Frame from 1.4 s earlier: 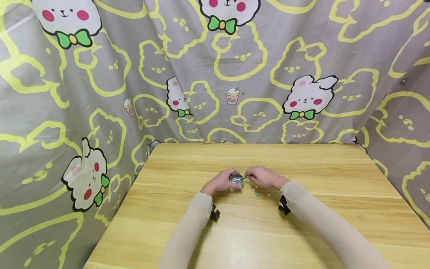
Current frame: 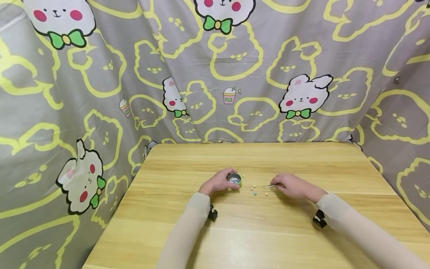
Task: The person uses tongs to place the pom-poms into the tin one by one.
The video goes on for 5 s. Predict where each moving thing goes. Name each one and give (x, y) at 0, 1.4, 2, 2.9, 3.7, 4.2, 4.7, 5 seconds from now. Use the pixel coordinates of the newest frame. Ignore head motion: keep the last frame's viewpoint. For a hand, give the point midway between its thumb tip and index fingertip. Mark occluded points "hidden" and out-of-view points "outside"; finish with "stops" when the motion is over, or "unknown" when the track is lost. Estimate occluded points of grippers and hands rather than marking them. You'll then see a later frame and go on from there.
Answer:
metal tweezers: (273, 186) (275, 187) (263, 177) (253, 174) (252, 173) (251, 172) stops
pale yellow pom-pom: (266, 194) (264, 190) (253, 179) (244, 175) (242, 174) (241, 174) stops
right hand: (274, 187) (275, 189) (265, 179) (254, 175) (254, 173) (254, 173) (251, 173) (249, 174)

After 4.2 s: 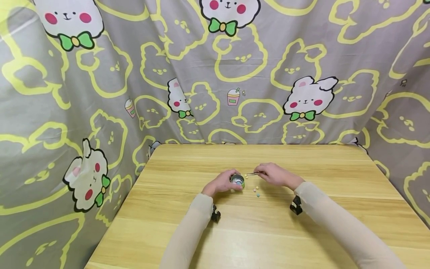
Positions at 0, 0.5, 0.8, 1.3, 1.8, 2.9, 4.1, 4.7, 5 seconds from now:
metal tweezers: (255, 173) (253, 172) (252, 174) (249, 175) (256, 175) (267, 184) (265, 178) (263, 173) (261, 171)
pale yellow pom-pom: (257, 188) (257, 188) (257, 188) (257, 188) (257, 188) (257, 188) (255, 179) (253, 175) (251, 172)
right hand: (257, 174) (254, 174) (252, 175) (250, 177) (258, 177) (268, 186) (267, 180) (265, 174) (264, 173)

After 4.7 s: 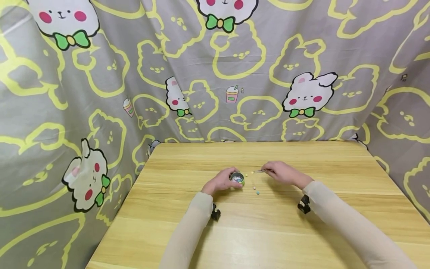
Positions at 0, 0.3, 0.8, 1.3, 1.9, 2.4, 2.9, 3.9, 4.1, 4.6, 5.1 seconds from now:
metal tweezers: (262, 171) (261, 169) (259, 168) (258, 167) (257, 168) (255, 168) (250, 171) (269, 186) stops
pale yellow pom-pom: (252, 173) (251, 170) (249, 169) (247, 168) (246, 168) (244, 169) (239, 174) hidden hidden hidden hidden
right hand: (264, 172) (263, 170) (261, 169) (260, 169) (258, 169) (255, 170) (250, 173) (271, 187) (271, 190) stops

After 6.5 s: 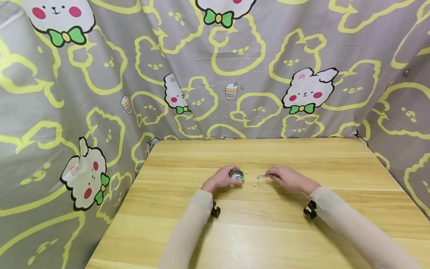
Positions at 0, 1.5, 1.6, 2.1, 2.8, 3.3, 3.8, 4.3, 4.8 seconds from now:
metal tweezers: (267, 176) (252, 170) (250, 170) (246, 171) (262, 179) stops
light blue pom-pom: (258, 178) (243, 172) (241, 172) hidden hidden hidden hidden hidden hidden
right hand: (269, 177) (253, 172) (251, 172) (248, 172) (262, 181) stops

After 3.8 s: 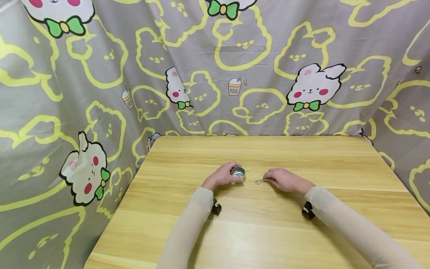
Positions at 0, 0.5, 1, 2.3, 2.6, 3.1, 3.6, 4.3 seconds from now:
metal tweezers: (265, 179) (268, 178) (267, 177) (268, 178) (269, 177) (269, 177) (266, 171) (258, 167)
pale pink pom-pom: (257, 182) (257, 182) (257, 182) (257, 182) (257, 182) (259, 180) (256, 174) (248, 171)
right hand: (266, 181) (269, 180) (268, 179) (269, 180) (270, 181) (270, 179) (268, 173) (260, 169)

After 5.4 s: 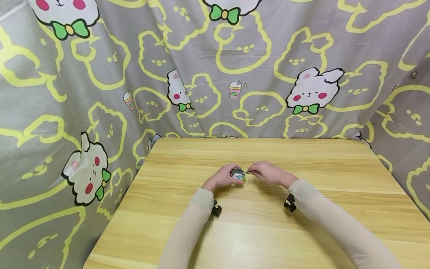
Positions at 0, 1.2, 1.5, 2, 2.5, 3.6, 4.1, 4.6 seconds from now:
metal tweezers: (249, 172) (247, 172) (247, 172) (247, 172) (248, 166) (257, 168) stops
right hand: (250, 174) (248, 174) (247, 173) (247, 173) (249, 168) (259, 170) stops

